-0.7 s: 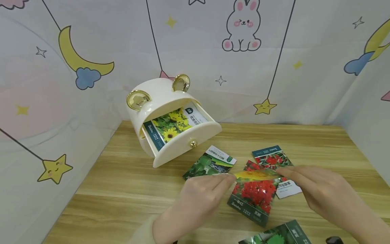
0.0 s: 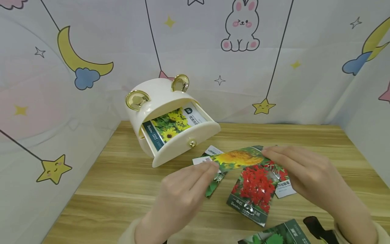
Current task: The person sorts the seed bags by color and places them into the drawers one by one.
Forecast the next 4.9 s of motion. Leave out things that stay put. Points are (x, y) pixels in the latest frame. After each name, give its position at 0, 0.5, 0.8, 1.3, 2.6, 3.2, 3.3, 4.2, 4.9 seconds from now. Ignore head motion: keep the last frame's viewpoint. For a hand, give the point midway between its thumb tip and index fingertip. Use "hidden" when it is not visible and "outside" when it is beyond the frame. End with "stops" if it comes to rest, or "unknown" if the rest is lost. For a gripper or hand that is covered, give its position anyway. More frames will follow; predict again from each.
orange marigold seed packet: (235, 159) (219, 147) (209, 141) (192, 133) (177, 127) (173, 124) stops
left hand: (210, 169) (197, 162) (189, 159) (174, 148) (164, 137) (160, 138) (160, 137) (161, 139) (151, 132)
right hand: (270, 155) (260, 142) (252, 136) (230, 124) (206, 118) (199, 117) (199, 116) (203, 116) (206, 117)

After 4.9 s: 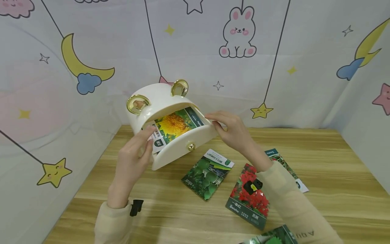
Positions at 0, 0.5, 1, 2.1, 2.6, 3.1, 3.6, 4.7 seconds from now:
cream arched drawer with gold knob: (183, 141) (183, 141) (183, 141) (183, 141) (181, 138) (177, 132) (173, 127) (168, 119)
left hand: (151, 135) (140, 129) (135, 125) (131, 119) stops
right hand: (205, 120) (206, 126) (192, 142) (184, 148) (182, 144) (178, 137) (174, 130) (168, 122)

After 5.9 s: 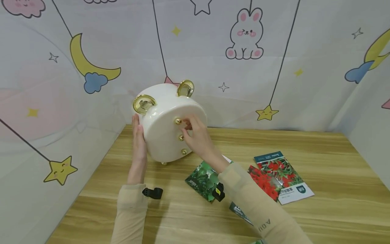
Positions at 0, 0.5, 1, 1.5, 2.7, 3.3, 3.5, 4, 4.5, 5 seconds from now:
cream rectangular drawer with gold knob: (176, 139) (176, 139) (177, 139) (177, 138) (177, 141) (179, 141) (180, 142) (181, 144) (183, 145) (184, 147)
right hand: (179, 125) (180, 134) (178, 138) (178, 137) (179, 141) (182, 144) (183, 146) (186, 151) (187, 155) (190, 158)

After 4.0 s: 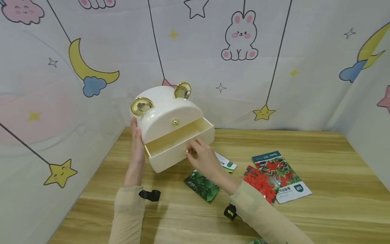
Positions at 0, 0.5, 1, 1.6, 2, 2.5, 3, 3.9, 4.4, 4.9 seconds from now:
green seed packet with white top: (204, 182) (204, 182) (204, 182) (204, 182) (204, 182) (204, 182) (204, 182) (204, 182) (204, 182) (203, 172)
right hand: (184, 152) (185, 155) (188, 158) (190, 160) (190, 161) (193, 161) (199, 169) (217, 178) stops

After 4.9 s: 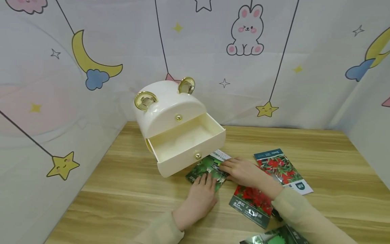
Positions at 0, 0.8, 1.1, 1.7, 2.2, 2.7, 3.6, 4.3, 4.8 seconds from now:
green seed packet with white top: (210, 169) (210, 169) (211, 168) (212, 169) (214, 169) (218, 166) (222, 162) (206, 146) (193, 140)
left hand: (213, 188) (212, 183) (213, 180) (207, 184) (208, 179) (209, 179) (215, 186) (198, 167) (181, 156)
right hand: (218, 172) (222, 169) (224, 170) (226, 170) (230, 170) (234, 168) (244, 166) (228, 147) (213, 141)

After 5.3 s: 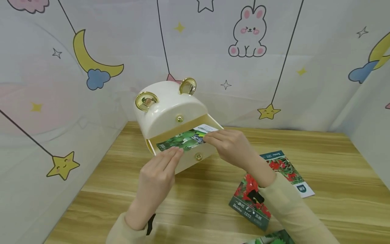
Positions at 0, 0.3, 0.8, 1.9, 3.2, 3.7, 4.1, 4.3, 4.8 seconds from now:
left hand: (174, 152) (173, 150) (171, 149) (172, 145) (184, 155) (192, 162) (208, 174) (211, 177) (219, 186)
right hand: (205, 139) (202, 137) (200, 135) (196, 132) (206, 141) (211, 147) (218, 157) (220, 160) (229, 170)

